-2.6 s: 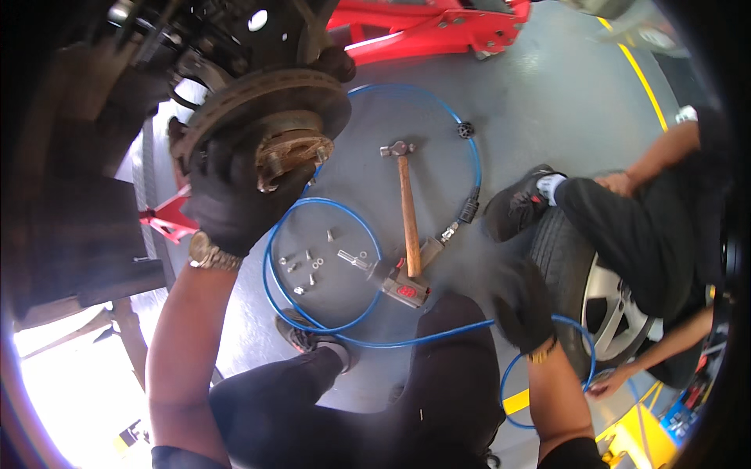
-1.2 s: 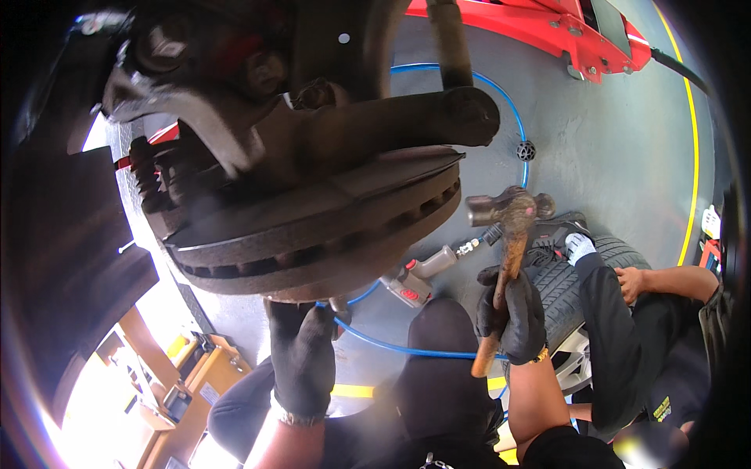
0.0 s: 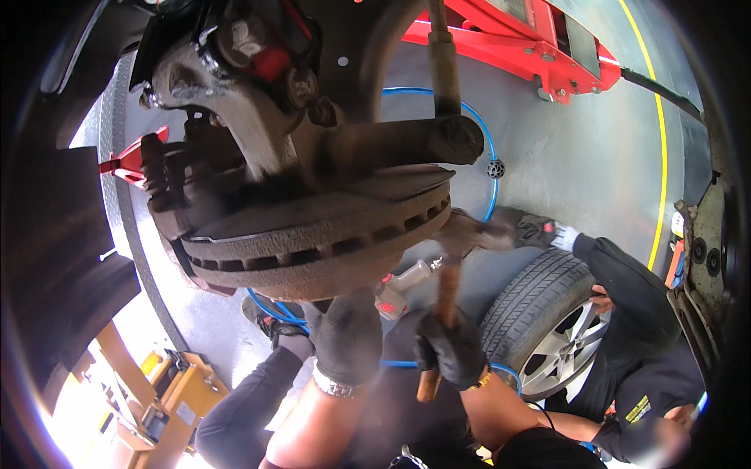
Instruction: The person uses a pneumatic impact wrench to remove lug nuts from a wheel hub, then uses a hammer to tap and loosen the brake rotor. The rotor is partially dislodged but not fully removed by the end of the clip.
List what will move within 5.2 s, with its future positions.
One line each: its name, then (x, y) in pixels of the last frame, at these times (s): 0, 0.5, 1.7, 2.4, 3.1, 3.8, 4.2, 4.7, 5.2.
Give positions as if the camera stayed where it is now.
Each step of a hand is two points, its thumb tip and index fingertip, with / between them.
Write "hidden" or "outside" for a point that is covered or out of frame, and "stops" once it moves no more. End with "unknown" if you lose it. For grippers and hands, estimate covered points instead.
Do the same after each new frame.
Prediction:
ball-peen hammer with wooden handle: (448, 293) (523, 292) (501, 292) (517, 285) (508, 299) (447, 319) (480, 304) (482, 295) (488, 310)
rusty vented brake rotor with hub: (319, 240) (305, 245) (312, 242) (312, 240) (303, 251) (323, 241) (326, 242) (315, 242) (318, 240)
left hand: (368, 290)/(332, 239) (355, 306)/(329, 247) (364, 294)/(338, 241) (356, 294)/(337, 250) (366, 304)/(339, 247) (286, 267)/(305, 233) (335, 280)/(326, 246) (389, 309)/(349, 277) (290, 260)/(303, 228)
right hand: (425, 321)/(426, 334) (471, 326)/(481, 337) (475, 305)/(478, 320) (447, 319)/(454, 331) (472, 319)/(475, 337) (433, 322)/(440, 334) (462, 317)/(468, 330) (461, 311)/(468, 317) (466, 332)/(473, 335)

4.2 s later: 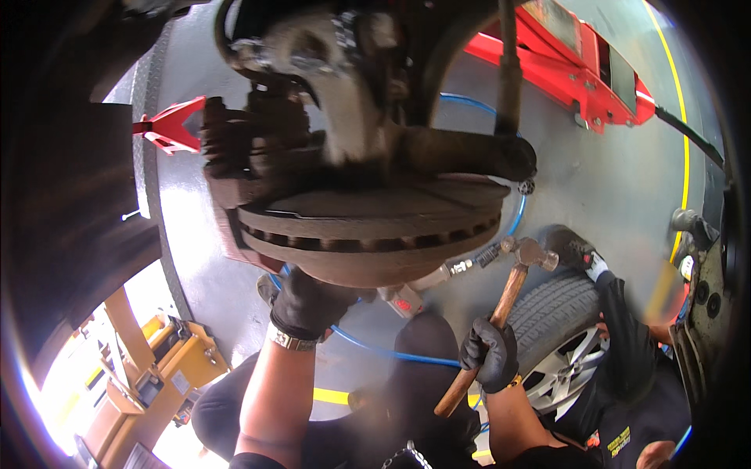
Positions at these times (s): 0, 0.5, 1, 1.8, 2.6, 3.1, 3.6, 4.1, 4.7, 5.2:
ball-peen hammer with wooden handle: (499, 314) (500, 307) (504, 321) (542, 294) (497, 306) (467, 328) (421, 330) (467, 345) (518, 374) hidden
long steel bar: hidden hidden hidden (639, 358) (639, 358) (639, 358) (607, 353) (535, 296) (424, 221) (464, 45)
rusty vented brake rotor with hub: (373, 234) (362, 244) (355, 230) (357, 243) (377, 238) (379, 229) (413, 236) stops
left hand: (366, 272)/(363, 238) (422, 307)/(390, 271) (326, 247)/(340, 217) (362, 289)/(358, 255) (357, 268)/(377, 245) (371, 273)/(369, 242) (591, 383)/(600, 276) (542, 304)/(569, 187) (646, 126)/(631, 19) (562, 3)/(536, 11)
right hand: (478, 324)/(482, 338) (478, 318)/(483, 325) (480, 339)/(486, 343) (520, 287)/(508, 310) (439, 326)/(448, 343) (438, 348)/(446, 357) (583, 347)/(581, 337) (462, 346)/(456, 355) (499, 378)/(506, 371) unknown

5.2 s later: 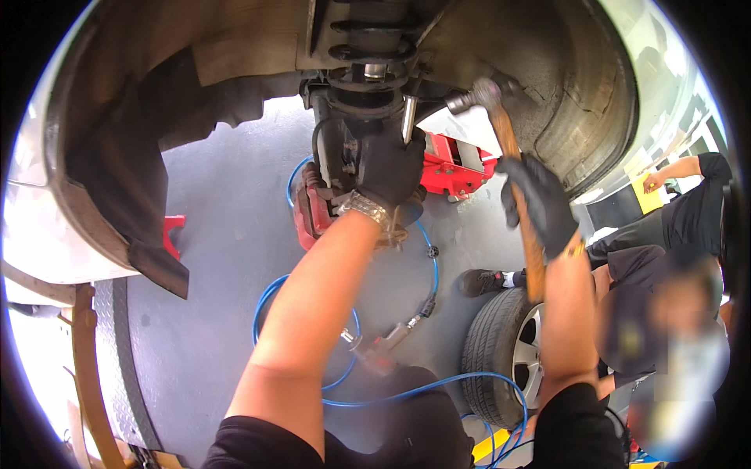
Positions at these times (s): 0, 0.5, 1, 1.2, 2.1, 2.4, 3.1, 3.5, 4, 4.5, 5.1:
ball-peen hammer with wooden handle: (518, 174) (547, 115) (560, 125) (553, 133) (540, 134) (595, 136) (578, 157) (560, 156) (562, 130) (578, 156) (597, 171)
long steel bar: (405, 147) (415, 151) (413, 153) (428, 167) (414, 159) (451, 161) (410, 165) (400, 160) (418, 151) (410, 158) (432, 166)
left hand: (420, 133)/(415, 137) (426, 154)/(424, 137) (430, 147)/(418, 149) (437, 162)/(427, 154) (425, 144)/(415, 140) (457, 153)/(448, 144) (425, 142)/(418, 137) (416, 137)/(407, 131) (433, 137)/(423, 134) (422, 146)/(422, 127) (442, 150)/(438, 145)
right hand: (508, 161)/(502, 175) (506, 91)/(513, 109) (504, 79)/(513, 102) (505, 70)/(516, 106) (493, 70)/(500, 102) (541, 66)/(550, 93) (506, 56)/(523, 91) (493, 97)/(507, 123) (524, 55)/(521, 77) (498, 95)/(513, 125) (526, 116)/(526, 125)

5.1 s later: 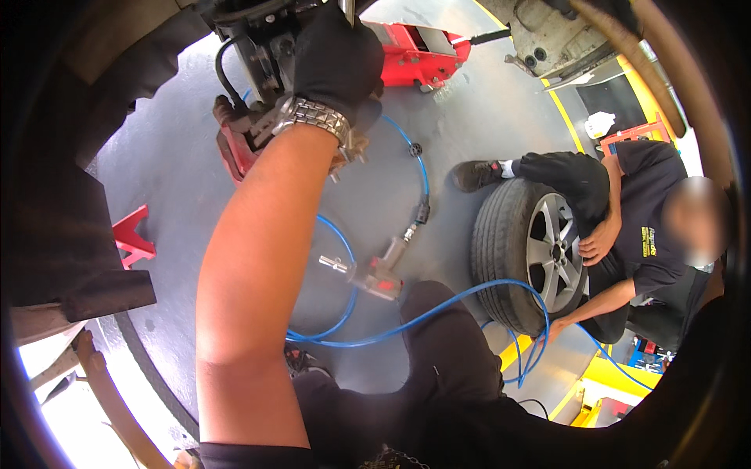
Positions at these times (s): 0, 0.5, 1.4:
ball-peen hammer with wooden handle: (601, 21) (414, 203) (362, 184)
long steel bar: (347, 47) (269, 256) (367, 201)
left hand: (357, 23)/(350, 21) (288, 265)/(285, 260) (374, 209)/(374, 215)
right hand: outside (398, 191)/(401, 199) (350, 181)/(357, 182)

